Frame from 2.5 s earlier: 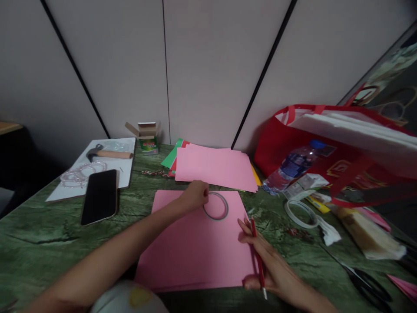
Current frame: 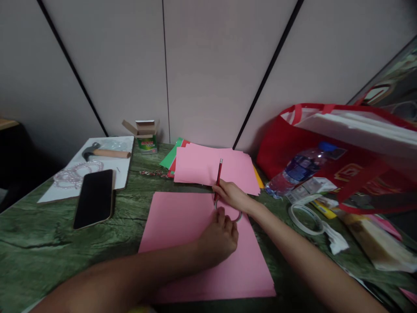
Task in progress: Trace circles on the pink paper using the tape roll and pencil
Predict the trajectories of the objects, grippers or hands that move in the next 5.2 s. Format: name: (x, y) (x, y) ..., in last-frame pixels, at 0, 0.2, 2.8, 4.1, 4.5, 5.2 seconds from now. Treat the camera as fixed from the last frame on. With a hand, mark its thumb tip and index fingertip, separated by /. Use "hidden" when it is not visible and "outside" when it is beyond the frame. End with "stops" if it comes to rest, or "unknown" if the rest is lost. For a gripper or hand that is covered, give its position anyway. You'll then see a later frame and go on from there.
thin white tape roll: (228, 208) (228, 208) (231, 210) hidden (230, 210) (226, 186)
red pencil: (218, 182) (219, 178) (267, 242) (225, 253) (254, 259) (244, 278)
left hand: (231, 236)/(234, 223) (229, 235)/(232, 223) (225, 221)/(231, 207) unknown
right hand: (213, 186)/(217, 192) (214, 183)/(218, 189) (248, 233)/(244, 233) (230, 245)/(217, 233) (256, 252)/(239, 237) (230, 290)/(224, 269)

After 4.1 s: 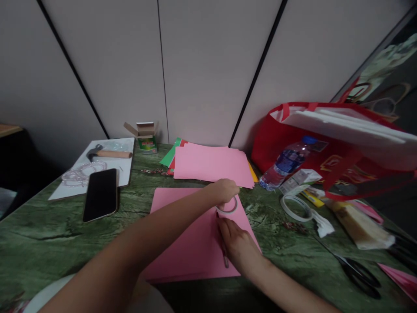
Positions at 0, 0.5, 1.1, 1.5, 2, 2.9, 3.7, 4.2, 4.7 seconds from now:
thin white tape roll: hidden (226, 202) (221, 179) (200, 181) (173, 180) (241, 224) stops
red pencil: (222, 239) (248, 242) (238, 258) (239, 259) (226, 263) (296, 224) (261, 194) (249, 189) (245, 191)
pink paper sheets: (197, 232) (197, 232) (196, 231) (198, 229) (199, 228) (205, 213) stops
right hand: (226, 232)/(214, 222) (249, 236)/(234, 224) (226, 270)/(221, 251) (225, 274)/(222, 254) (220, 278)/(212, 265) (294, 211)/(273, 207) (258, 188)/(255, 194) (244, 187)/(246, 195) (240, 190)/(241, 197)

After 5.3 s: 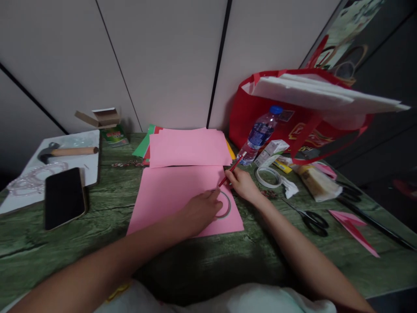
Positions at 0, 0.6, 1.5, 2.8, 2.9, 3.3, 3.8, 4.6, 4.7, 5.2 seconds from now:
red pencil: (231, 170) (249, 183) (266, 211) (225, 241) (224, 240) (256, 209) (207, 173) (197, 178) (199, 174) (216, 168)
left hand: (217, 216)/(216, 210) (216, 211)/(221, 207) (217, 215)/(227, 208) (226, 206)/(226, 206) (226, 206)/(226, 206) (222, 207)/(225, 205) (217, 217)/(224, 204) stops
right hand: (226, 171)/(227, 178) (242, 182)/(240, 188) (256, 213)/(252, 216) (218, 232)/(209, 226) (217, 232)/(208, 226) (244, 210)/(244, 218) (203, 174)/(203, 172) (194, 179)/(202, 183) (196, 175)/(204, 179) (212, 166)/(217, 172)

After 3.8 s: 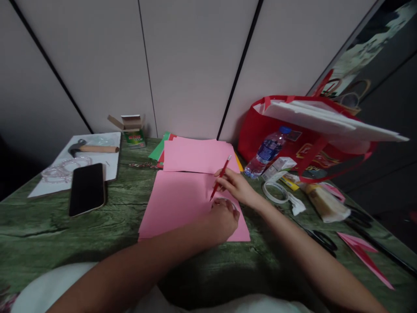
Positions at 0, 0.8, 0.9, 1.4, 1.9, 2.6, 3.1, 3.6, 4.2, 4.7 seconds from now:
thin white tape roll: (225, 210) (224, 209) (225, 209) (224, 209) (226, 211) (203, 213) (195, 212) stops
red pencil: (220, 179) (209, 183) (211, 180) (227, 176) (232, 175) (230, 179) (230, 180) (229, 180) (229, 180) (224, 174)
left hand: (225, 223)/(232, 212) (228, 223)/(233, 211) (229, 223)/(232, 211) (228, 222)/(231, 213) (223, 217)/(229, 217) (190, 217)/(193, 223) (180, 220)/(184, 226) (190, 224)/(188, 221) (187, 226)/(208, 219) (184, 226)/(206, 222)
right hand: (217, 179)/(216, 178) (206, 184)/(213, 188) (208, 180)/(215, 185) (223, 174)/(226, 180) (227, 174)/(231, 181) (228, 172)/(227, 178) (227, 173)/(228, 181) (227, 173)/(227, 180) (227, 173)/(227, 180) (222, 171)/(222, 176)

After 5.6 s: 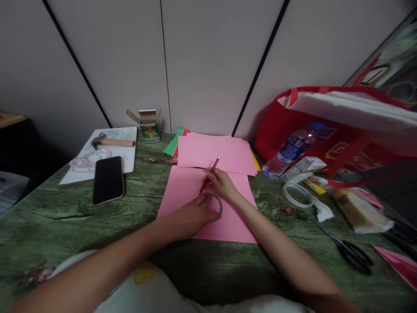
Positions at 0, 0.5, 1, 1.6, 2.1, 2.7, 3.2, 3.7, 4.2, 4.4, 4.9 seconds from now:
red pencil: (210, 174) (221, 175) (232, 178) (248, 204) (255, 224) (249, 244) (253, 238) (249, 248) (224, 251) (218, 248) (251, 231)
left hand: (205, 219)/(220, 217) (206, 217)/(219, 219) (208, 216)/(215, 221) (213, 218)/(216, 221) (213, 218)/(217, 221) (214, 219)/(217, 220) (213, 218)/(218, 219) (212, 218)/(218, 220) (213, 218)/(217, 219) (209, 217)/(218, 218) (209, 216)/(218, 219)
right hand: (206, 173)/(205, 172) (216, 173)/(216, 172) (230, 179)/(229, 180) (241, 206)/(240, 207) (246, 226)/(246, 227) (242, 245)/(236, 242) (247, 240)/(240, 237) (243, 249)/(234, 243) (217, 247)/(212, 245) (211, 239)/(207, 239) (245, 234)/(243, 234)

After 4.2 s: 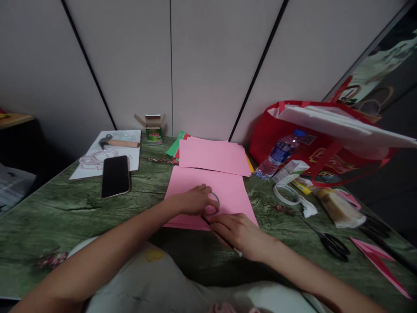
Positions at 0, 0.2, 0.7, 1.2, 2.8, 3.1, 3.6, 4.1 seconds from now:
thin white tape roll: (208, 203) (209, 203) (209, 204) (209, 203) (209, 202) (209, 203) (194, 195) hidden
red pencil: (222, 237) (216, 234) (244, 216) (211, 160) (211, 169) (221, 172) (225, 171) (225, 172)
left hand: (211, 211)/(215, 212) (208, 211)/(216, 211) (208, 210)/(216, 212) (210, 209)/(215, 214) (210, 208)/(213, 210) (204, 210)/(205, 214) (187, 204)/(188, 206) unknown
right hand: (215, 232)/(211, 232) (210, 227)/(206, 228) (239, 218)/(238, 219) (208, 162)/(209, 159) (210, 170)/(207, 168) (218, 168)/(218, 172) (224, 167)/(224, 171) (223, 167)/(223, 171)

